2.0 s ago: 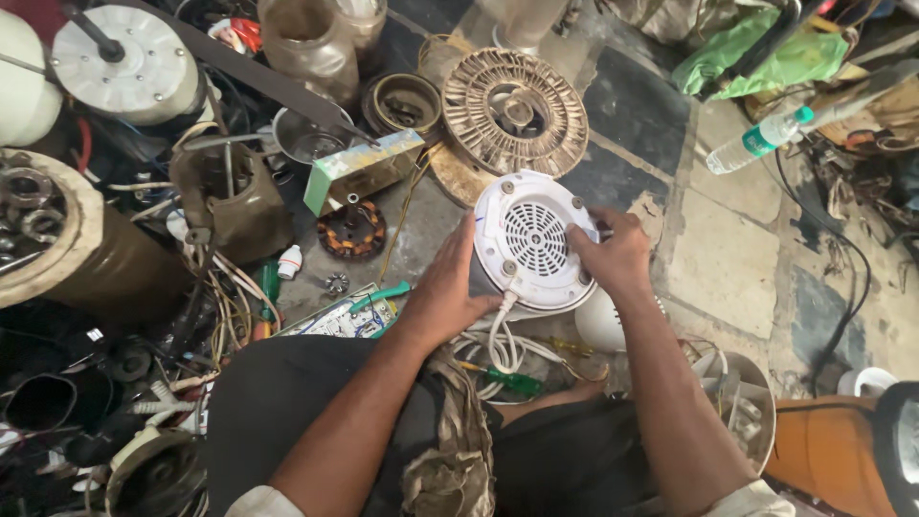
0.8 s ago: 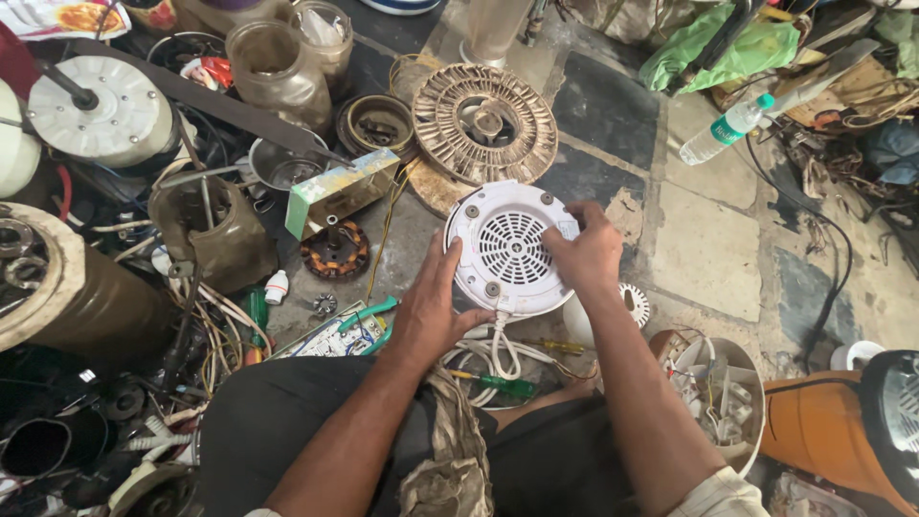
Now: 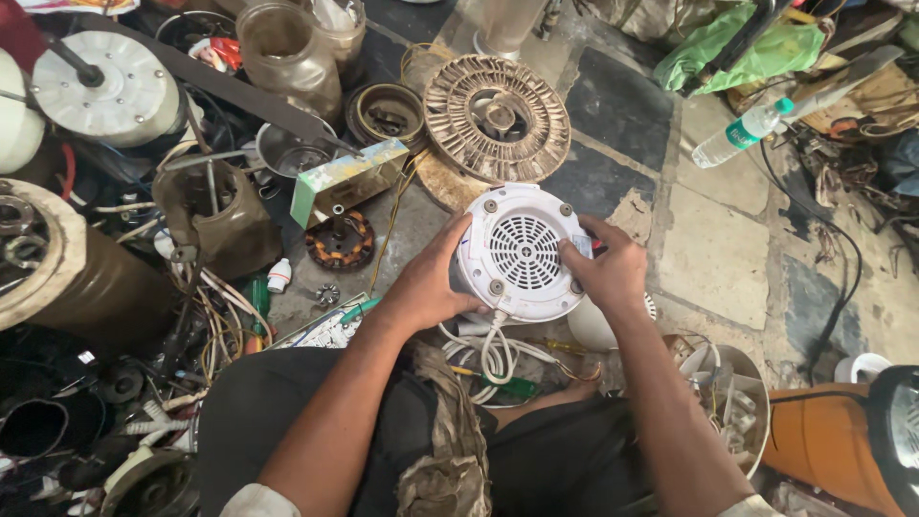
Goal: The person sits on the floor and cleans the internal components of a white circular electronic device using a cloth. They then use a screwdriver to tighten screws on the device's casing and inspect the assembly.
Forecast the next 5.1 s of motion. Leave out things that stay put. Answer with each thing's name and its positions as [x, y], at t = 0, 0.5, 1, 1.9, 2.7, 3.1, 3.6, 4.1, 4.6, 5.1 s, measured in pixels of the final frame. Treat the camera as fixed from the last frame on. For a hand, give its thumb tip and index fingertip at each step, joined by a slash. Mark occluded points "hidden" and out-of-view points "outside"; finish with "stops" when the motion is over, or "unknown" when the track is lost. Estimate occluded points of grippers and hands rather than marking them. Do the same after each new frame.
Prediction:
left hand: [484, 308]/[466, 210] [494, 317]/[466, 211] [480, 248]/[469, 199] [519, 217]/[517, 179] [524, 207]/[523, 178] [514, 204]/[506, 176] [508, 208]/[501, 180] [501, 212]/[492, 178] [501, 218]/[492, 183] [510, 207]/[499, 179]
right hand: [564, 246]/[582, 217] [571, 244]/[597, 215] [565, 287]/[600, 255] [558, 294]/[592, 260] [529, 348]/[583, 297] [547, 344]/[570, 298] [549, 334]/[593, 286] [559, 317]/[596, 281] [569, 312]/[583, 292] [568, 311]/[577, 303]

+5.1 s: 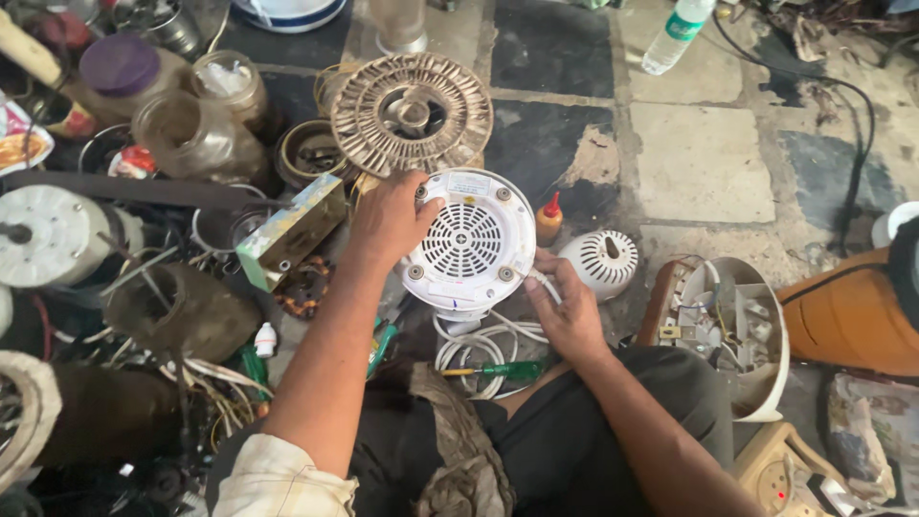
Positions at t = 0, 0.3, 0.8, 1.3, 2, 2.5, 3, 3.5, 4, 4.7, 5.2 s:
right hand: [529, 284]/[537, 272] [532, 285]/[543, 273] [536, 287]/[546, 281] [537, 285]/[548, 276] [540, 280]/[550, 271] [548, 268]/[552, 260] [549, 261]/[551, 249] [556, 245]/[559, 242] [555, 261]/[566, 258] [530, 336]/[512, 313] [550, 354]/[549, 351]

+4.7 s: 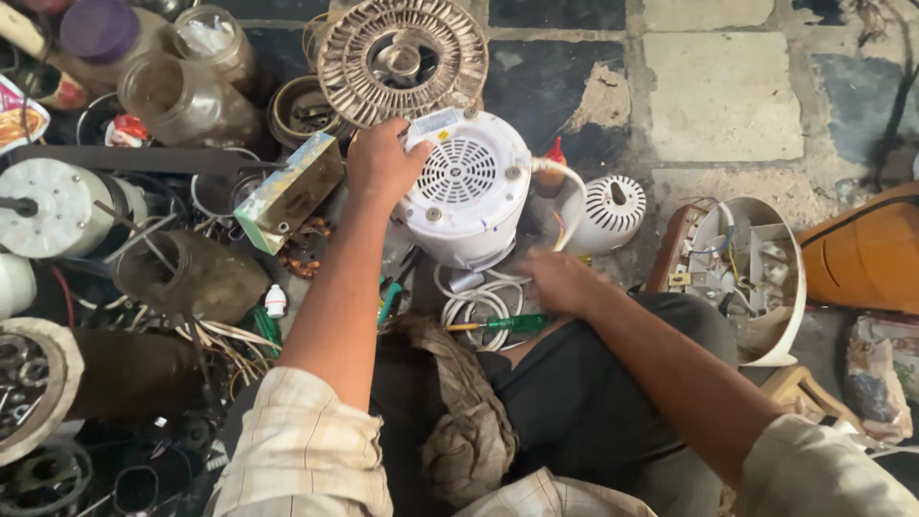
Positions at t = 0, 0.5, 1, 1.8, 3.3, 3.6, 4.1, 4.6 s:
white power cord: [485, 302] [490, 308] [522, 297] [515, 279] stops
left hand: [429, 149]/[409, 132] [427, 143]/[406, 123] [416, 147]/[399, 133] [412, 151]/[391, 140] [424, 153]/[403, 130] [426, 154]/[407, 131] [424, 161]/[404, 135] [419, 164]/[398, 131]
right hand: [531, 286]/[512, 264] [552, 303]/[552, 301] [658, 262]/[654, 256] [532, 144]/[519, 132] [538, 145]/[522, 139] [540, 145]/[523, 145] [536, 147]/[521, 143] [533, 158]/[519, 150]

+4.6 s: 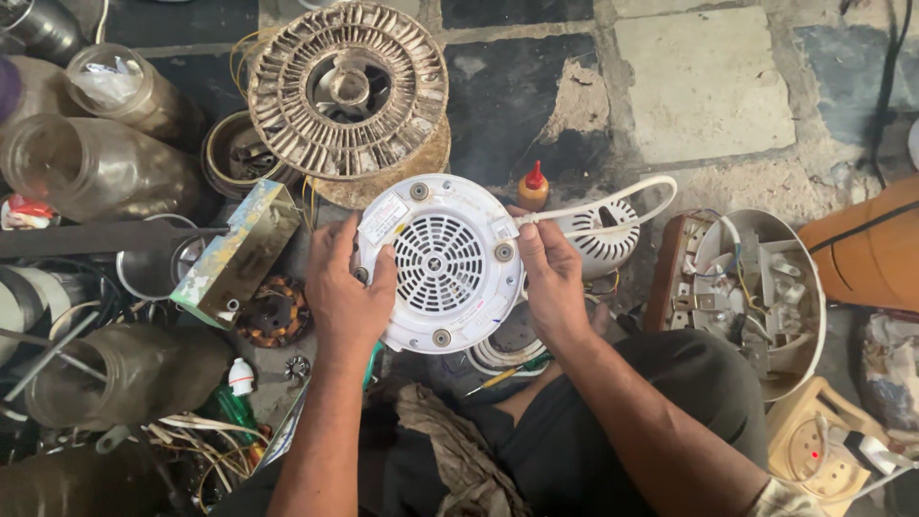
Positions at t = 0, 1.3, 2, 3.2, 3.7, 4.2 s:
white round appliance with vented cover: [438, 263] [433, 262] [428, 258] [419, 260] stops
left hand: [388, 249]/[357, 213] [382, 249]/[351, 217] [379, 244]/[347, 211] [374, 268]/[353, 221] stops
right hand: [526, 229]/[506, 215] [524, 226]/[504, 224] [473, 255]/[494, 207] [456, 253]/[464, 209] [455, 250]/[463, 206] [453, 248]/[458, 204]

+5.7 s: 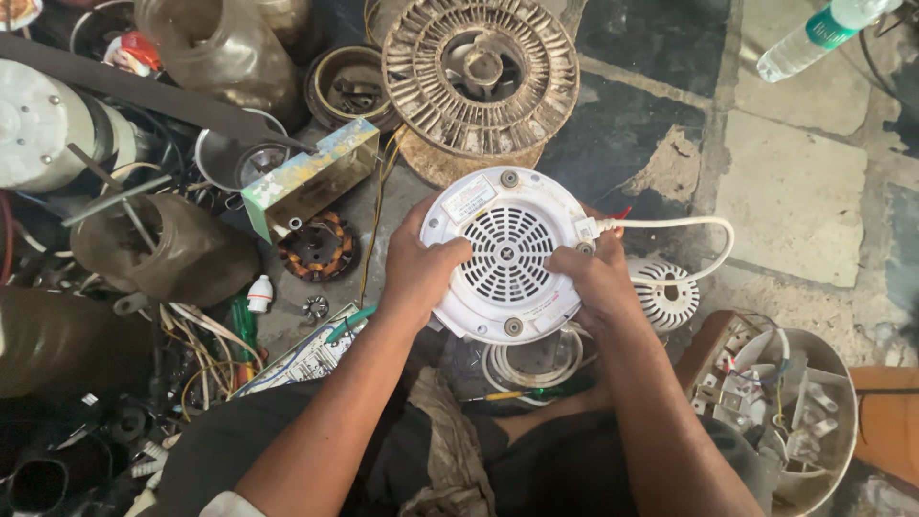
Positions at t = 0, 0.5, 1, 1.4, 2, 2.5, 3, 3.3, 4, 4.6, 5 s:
white round appliance with vented cover: [508, 254] [513, 253] [515, 253] [517, 253] [519, 254] [518, 255] [519, 255] [517, 254] [521, 254] [526, 265] [532, 272]
left hand: [466, 244]/[455, 194] [468, 245]/[459, 194] [473, 246]/[459, 185] [476, 244]/[460, 181] [477, 244]/[460, 181] [477, 246]/[460, 182] [477, 245]/[460, 181] [476, 244]/[460, 181] [479, 244]/[464, 182] [481, 252]/[470, 191] [483, 243]/[482, 198]
right hand: [551, 261]/[560, 203] [555, 261]/[565, 206] [556, 262]/[559, 206] [554, 260]/[561, 205] [556, 258]/[567, 207] [555, 260]/[565, 208] [557, 260]/[567, 207] [555, 259]/[566, 207] [559, 261]/[563, 210] [556, 260]/[577, 221] [555, 258]/[570, 219]

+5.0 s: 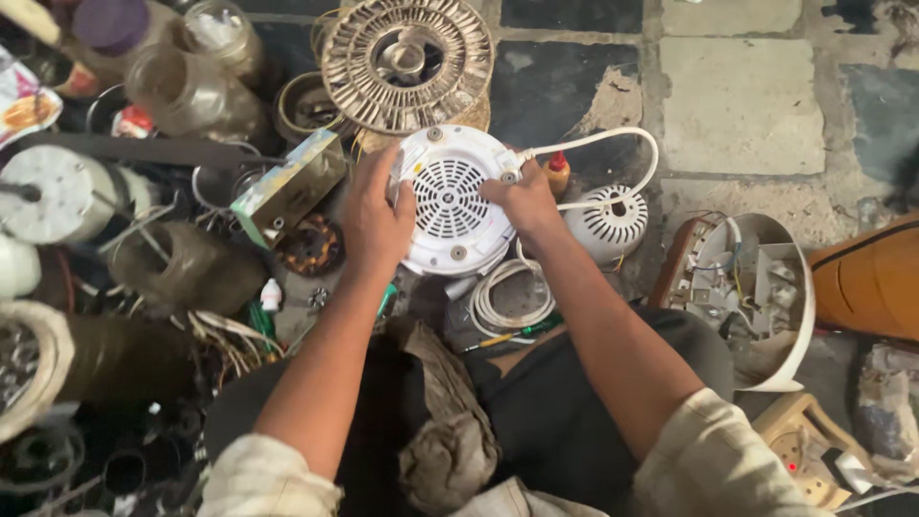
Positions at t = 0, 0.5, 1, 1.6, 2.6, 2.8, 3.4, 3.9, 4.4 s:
small metal screws: hidden hidden hidden hidden hidden hidden [487, 194] [463, 195] hidden
left hand: [407, 184]/[393, 146] [398, 195]/[388, 152] [454, 240]/[413, 155] [451, 224]/[412, 153] [425, 200]/[413, 138] [426, 196]/[423, 143] [445, 203]/[449, 168] [444, 206]/[445, 183] [434, 203]/[428, 203]
right hand: [481, 189]/[493, 156] [479, 192]/[510, 188] [473, 185]/[502, 177] [470, 333]/[456, 323] [468, 315]/[463, 304] [470, 324]/[458, 300] [501, 189]/[492, 201] [477, 195]/[478, 205] [560, 196]/[560, 206]

